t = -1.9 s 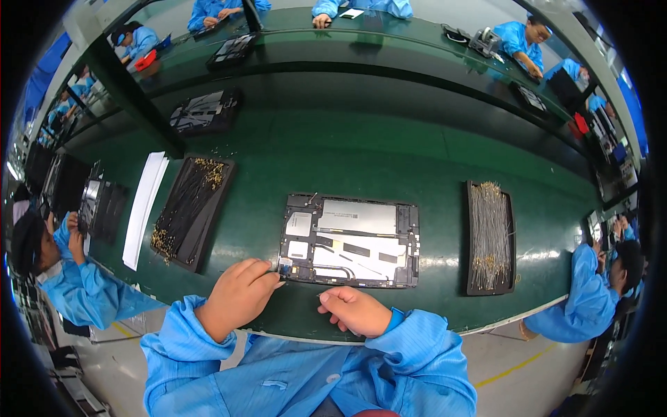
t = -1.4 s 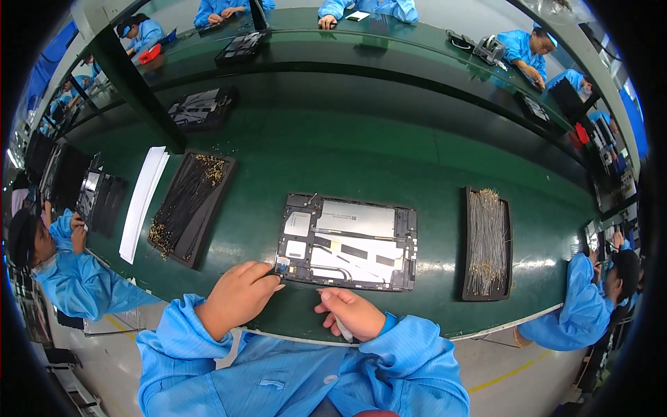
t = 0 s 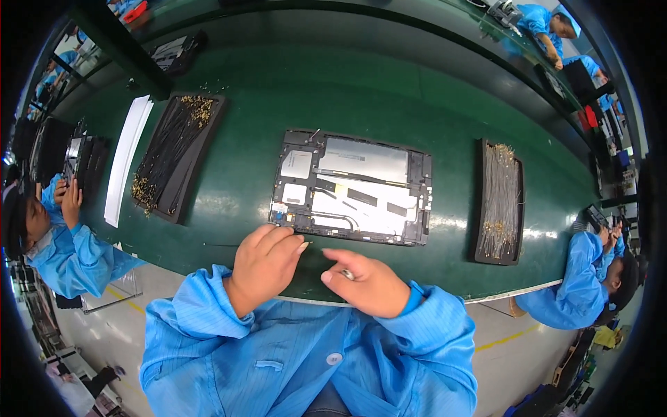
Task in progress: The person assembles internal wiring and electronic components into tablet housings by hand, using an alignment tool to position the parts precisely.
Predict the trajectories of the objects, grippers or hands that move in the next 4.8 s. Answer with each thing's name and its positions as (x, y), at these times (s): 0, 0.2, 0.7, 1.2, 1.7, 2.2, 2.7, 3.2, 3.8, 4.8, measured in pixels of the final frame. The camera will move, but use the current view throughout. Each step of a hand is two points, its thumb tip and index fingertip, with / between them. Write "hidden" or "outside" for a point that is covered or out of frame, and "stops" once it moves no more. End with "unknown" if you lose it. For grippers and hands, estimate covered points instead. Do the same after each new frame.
white alignment tool: (348, 275) (349, 287) (354, 241) (348, 225) (343, 227) (341, 220) (345, 220) (337, 223) (356, 205) (349, 215)
thin black cable: (236, 246) (239, 242) (246, 234) (251, 225) (252, 226) (253, 226) (251, 227) (252, 224) (267, 215) (297, 238)
left hand: (299, 251)/(299, 241) (295, 244)/(295, 233) (309, 239)/(312, 225) (313, 240)/(316, 228) (312, 242)/(315, 229) (309, 236)/(315, 227) (307, 235)/(312, 225) (306, 237)/(313, 225) (259, 208)/(265, 214) (302, 254)/(307, 250)
right hand: (326, 278)/(326, 259) (329, 281)/(335, 262) (368, 238)/(377, 211) (364, 220)/(370, 197) (352, 221)/(355, 204) (345, 196)/(343, 196) (357, 204)/(356, 193) (333, 211)/(338, 207) (378, 172)/(365, 170) (357, 173)/(351, 168)

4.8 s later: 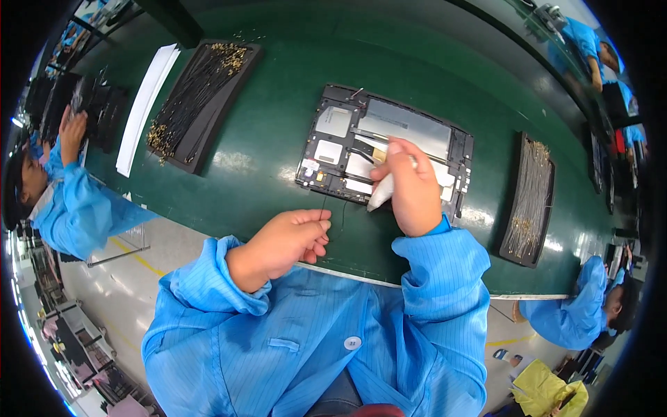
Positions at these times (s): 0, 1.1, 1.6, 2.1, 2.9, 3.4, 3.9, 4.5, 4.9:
white alignment tool: (384, 190) (528, 253) (541, 209) (545, 214) (434, 239) (420, 273) (444, 243) (443, 225) (437, 221)
thin black cable: (323, 207) (358, 149) stops
thin gray cable: hidden hidden hidden hidden (411, 215) (411, 229) (408, 214) stops
left hand: (326, 225)/(330, 221) (299, 184)/(316, 197) (300, 190)/(314, 201) (355, 223)/(357, 213) (385, 224)/(401, 206) (392, 235)/(410, 225) (393, 218)/(401, 211) unknown
right hand: (399, 146)/(390, 140) (530, 251)/(532, 250) (542, 206)/(543, 209) (537, 194)/(542, 191) (417, 226)/(417, 216) (420, 231)/(405, 236) (474, 214)/(464, 201) (464, 229)/(471, 210) (454, 216)/(456, 207)

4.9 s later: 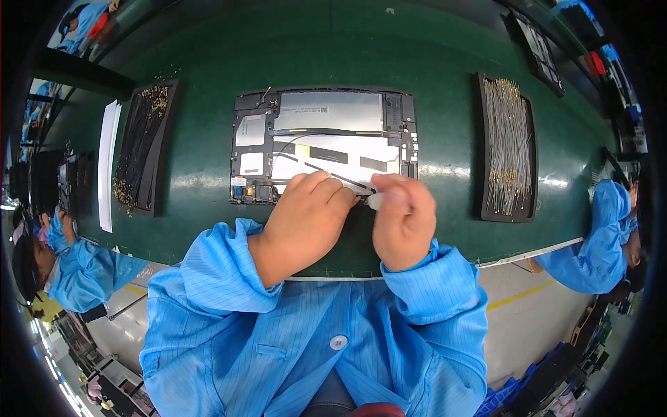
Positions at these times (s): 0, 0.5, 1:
white alignment tool: (378, 200) (438, 207) (431, 232)
thin gray cable: (360, 198) (304, 207) (299, 204)
left hand: (343, 209)/(350, 199) (235, 173)/(234, 156) (229, 169)/(238, 164)
right hand: (397, 189)/(400, 177) (474, 174)/(461, 161) (422, 184)/(413, 193)

